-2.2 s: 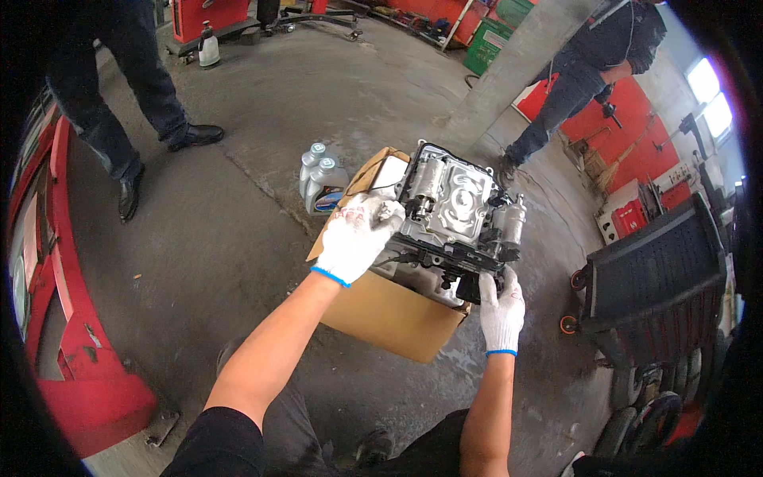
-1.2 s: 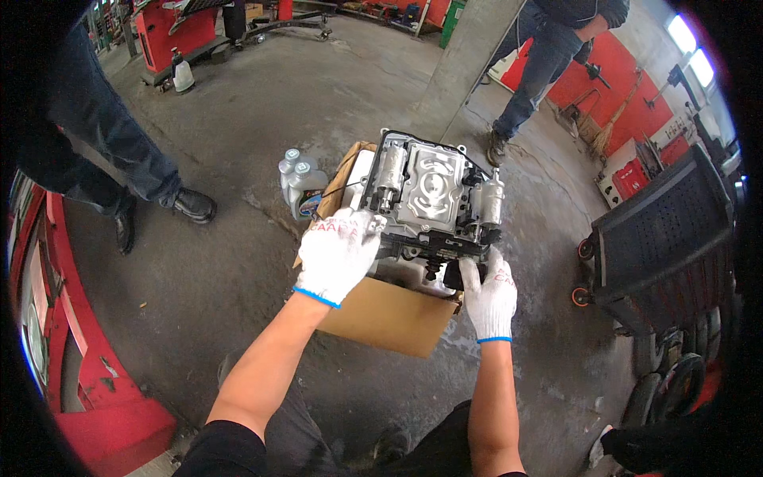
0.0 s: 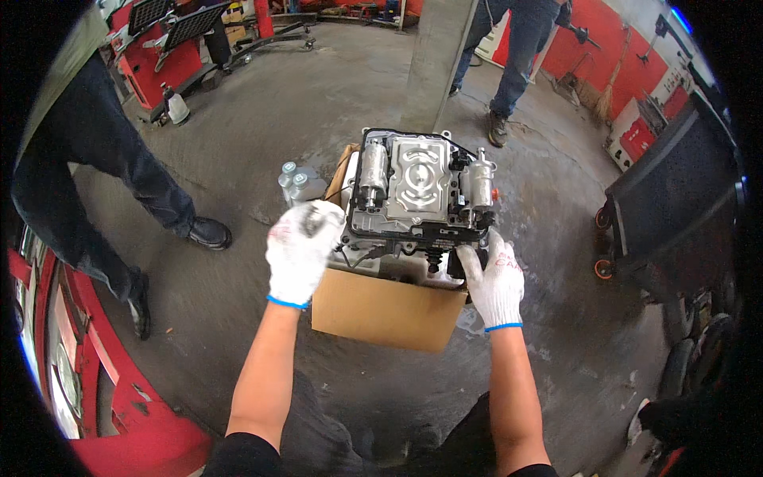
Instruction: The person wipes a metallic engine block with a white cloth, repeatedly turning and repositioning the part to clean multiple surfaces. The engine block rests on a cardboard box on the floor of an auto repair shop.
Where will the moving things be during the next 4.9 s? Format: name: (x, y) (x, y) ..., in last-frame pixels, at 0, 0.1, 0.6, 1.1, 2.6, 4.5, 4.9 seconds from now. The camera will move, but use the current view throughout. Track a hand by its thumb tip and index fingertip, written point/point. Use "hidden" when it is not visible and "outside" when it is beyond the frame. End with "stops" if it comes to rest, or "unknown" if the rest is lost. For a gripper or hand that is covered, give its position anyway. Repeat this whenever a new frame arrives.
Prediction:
crumpled white cloth: (322, 215) (315, 210) (423, 252) (369, 227) (397, 236) (409, 260) (360, 243)
left hand: (335, 217)/(335, 215) (326, 211)/(327, 212) (419, 254)/(416, 249) (373, 231)/(369, 224) (395, 245)/(394, 234) (323, 237)/(322, 219) (310, 228)/(312, 211)
right hand: (464, 249)/(493, 233) (463, 249)/(492, 232) (464, 251)/(492, 231) (461, 250)/(489, 233) (459, 250)/(487, 236) (416, 252)/(422, 234) (361, 243)/(380, 233)

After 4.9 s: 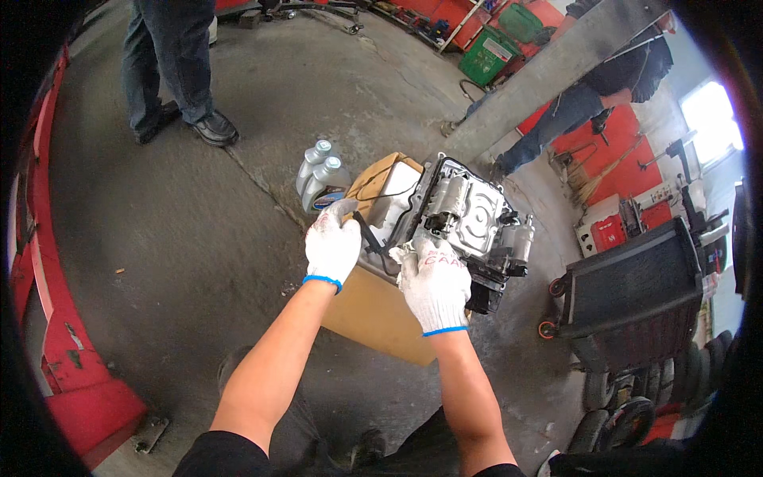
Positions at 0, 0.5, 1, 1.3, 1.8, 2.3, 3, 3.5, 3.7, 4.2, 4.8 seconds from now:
crumpled white cloth: (401, 254) (389, 260) (395, 258) (430, 279) (457, 298) (442, 272) (463, 302) (456, 289) (442, 272) hidden hidden
left hand: (348, 221)/(351, 203) (350, 219)/(354, 204) (352, 220)/(355, 204) (344, 219)/(348, 202) (348, 220)/(350, 204) (351, 219)/(353, 207) (380, 236)/(383, 229) (426, 320)/(423, 313) (427, 314)/(420, 310) stops
right hand: (405, 255)/(420, 251) (400, 258)/(414, 262) (403, 261)/(416, 260) (430, 281)/(441, 275) (465, 295)/(469, 288) (451, 275)/(454, 265) (476, 296)/(477, 286) (463, 287)/(468, 276) (449, 275)/(455, 268) (452, 278)/(457, 273) (456, 278)/(459, 269)

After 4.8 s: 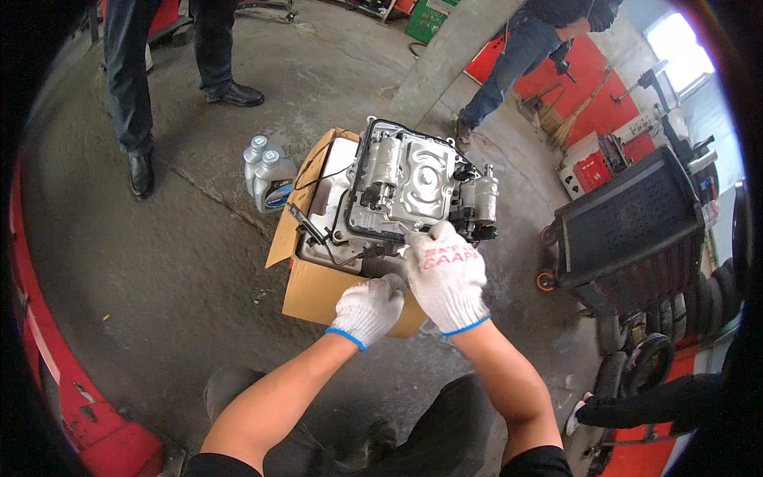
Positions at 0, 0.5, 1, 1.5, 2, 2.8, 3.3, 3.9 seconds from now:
crumpled white cloth: hidden (463, 298) (441, 297) (447, 299) (447, 297) (417, 277) (423, 296) (408, 300)
left hand: (399, 293)/(393, 290) (398, 293)/(397, 289) (410, 276)/(414, 260) (394, 291)/(388, 292) (400, 298)/(386, 299) (407, 282)/(403, 272) (408, 289)/(408, 273) (409, 288)/(412, 280)
right hand: (414, 254)/(418, 243) (471, 277)/(470, 267) (451, 279)/(453, 266) (460, 282)/(459, 272) (461, 281)/(460, 271) (433, 280)/(437, 262) (446, 274)/(428, 277) (429, 286)/(431, 275)

